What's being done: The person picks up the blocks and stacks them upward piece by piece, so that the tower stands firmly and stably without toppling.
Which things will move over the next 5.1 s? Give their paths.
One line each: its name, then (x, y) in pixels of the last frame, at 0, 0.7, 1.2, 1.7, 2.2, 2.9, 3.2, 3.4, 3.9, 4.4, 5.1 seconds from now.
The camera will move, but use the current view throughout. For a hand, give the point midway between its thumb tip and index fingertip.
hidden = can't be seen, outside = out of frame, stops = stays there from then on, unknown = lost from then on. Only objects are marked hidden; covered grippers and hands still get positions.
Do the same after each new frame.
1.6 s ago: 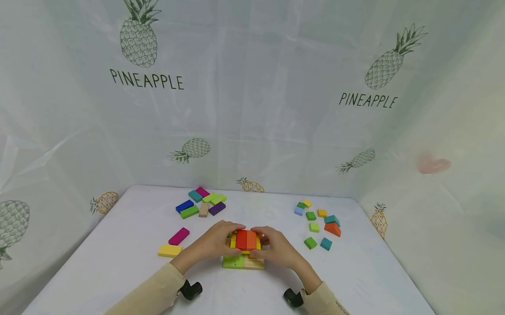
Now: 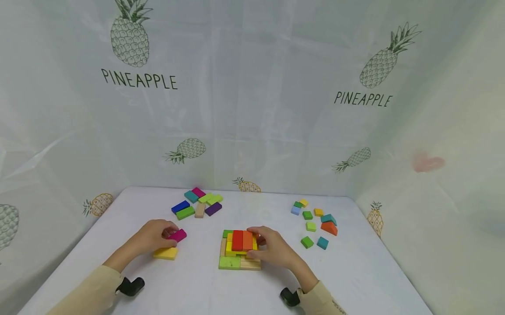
magenta rectangular block: (178, 236) (209, 226) (234, 229) (241, 231) stops
left hand: (175, 241) (209, 230) (236, 233) (240, 234) (240, 235) (241, 236) (241, 235) (236, 232) (200, 232) (174, 253) (171, 258)

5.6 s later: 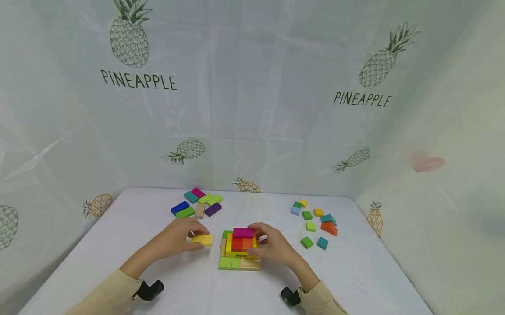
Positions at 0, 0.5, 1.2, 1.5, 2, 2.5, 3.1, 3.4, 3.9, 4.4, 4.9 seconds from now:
yellow rectangular block: (202, 239) (233, 237) (239, 241) stops
purple rectangular block: (213, 209) (213, 209) (213, 209) (213, 209) (213, 209) (213, 209) (213, 209) (213, 208) (214, 211) (219, 216) (229, 215)
left hand: (205, 246) (237, 243) (242, 245) (239, 245) (241, 244) (239, 241) (211, 213) (212, 211) (214, 214) (219, 220) (230, 219)

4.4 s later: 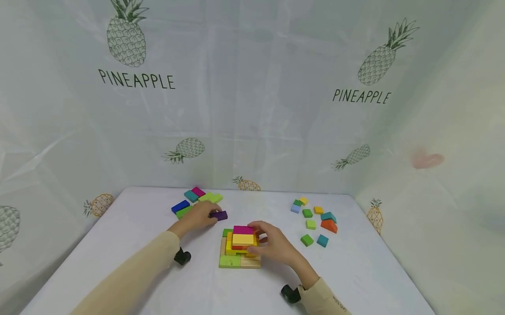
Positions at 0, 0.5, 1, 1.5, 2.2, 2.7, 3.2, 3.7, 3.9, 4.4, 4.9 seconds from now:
purple rectangular block: (219, 215) (229, 213) (240, 223) (243, 227) stops
plain wooden block: (200, 210) (200, 210) (200, 210) (200, 210) (200, 210) (200, 210) (200, 210) (200, 210) (200, 210) (204, 216) (204, 220)
left hand: (219, 219) (230, 218) (241, 228) (242, 230) (242, 231) (241, 230) (215, 213) (202, 212) (202, 213) (202, 220) (202, 223)

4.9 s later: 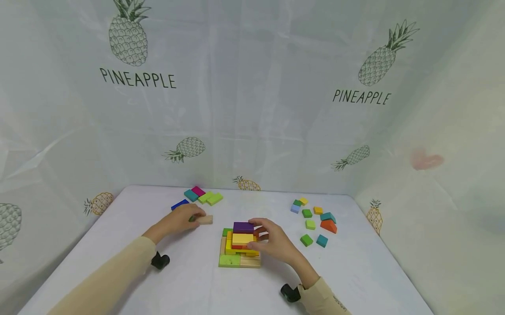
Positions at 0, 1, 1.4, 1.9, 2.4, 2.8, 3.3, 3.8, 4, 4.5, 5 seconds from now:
plain wooden block: (204, 220) (235, 231) (241, 236) stops
lime green rectangular block: (215, 199) (215, 199) (215, 199) (215, 199) (215, 199) (215, 199) (215, 199) (216, 199) (216, 199) (217, 205) (215, 214)
left hand: (202, 222) (234, 237) (239, 241) (241, 241) (238, 233) (225, 207) (218, 199) (217, 201) (216, 202) (216, 206) (216, 215)

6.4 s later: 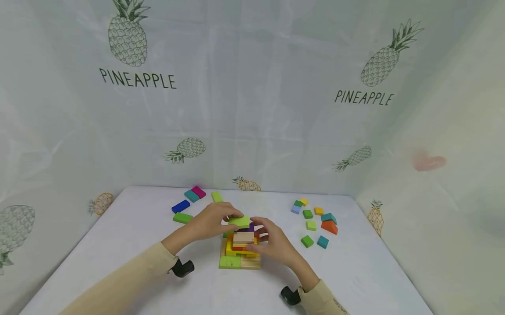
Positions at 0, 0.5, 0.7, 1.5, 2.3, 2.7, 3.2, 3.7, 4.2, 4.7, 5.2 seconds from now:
lime green rectangular block: (217, 197) (217, 197) (217, 197) (217, 197) (217, 197) (219, 200) (219, 202) (219, 205) (217, 210) (214, 215) (226, 212)
left hand: (242, 227) (246, 229) (245, 229) (244, 230) (223, 203) (220, 203) (219, 207) (217, 209) (215, 213) (214, 218) (224, 218)

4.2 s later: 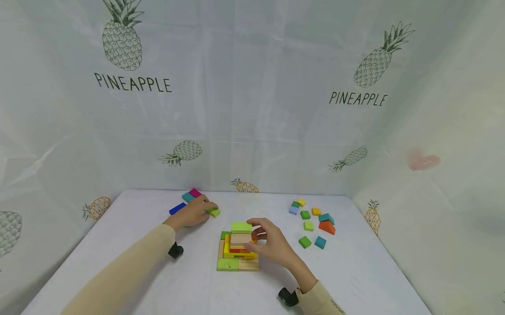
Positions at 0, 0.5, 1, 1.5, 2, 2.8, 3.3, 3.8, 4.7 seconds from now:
lime green rectangular block: (213, 212) (211, 217) (222, 214) (234, 235) (240, 236) stops
teal rectangular block: (188, 197) (188, 197) (188, 197) (188, 197) (188, 197) (188, 197) (189, 198) (190, 199) (194, 206)
left hand: (213, 215) (211, 220) (221, 220) (235, 239) (239, 241) (238, 237) (207, 205) (194, 202) (194, 209)

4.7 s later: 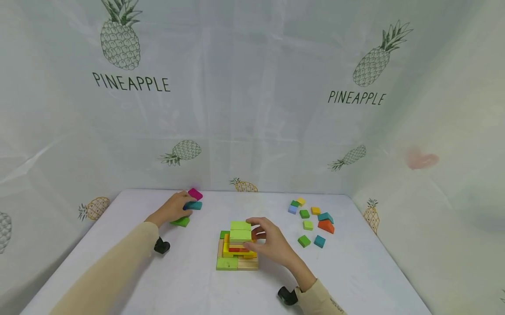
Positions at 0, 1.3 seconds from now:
teal rectangular block: (193, 206) (230, 218)
left hand: (193, 209) (231, 222)

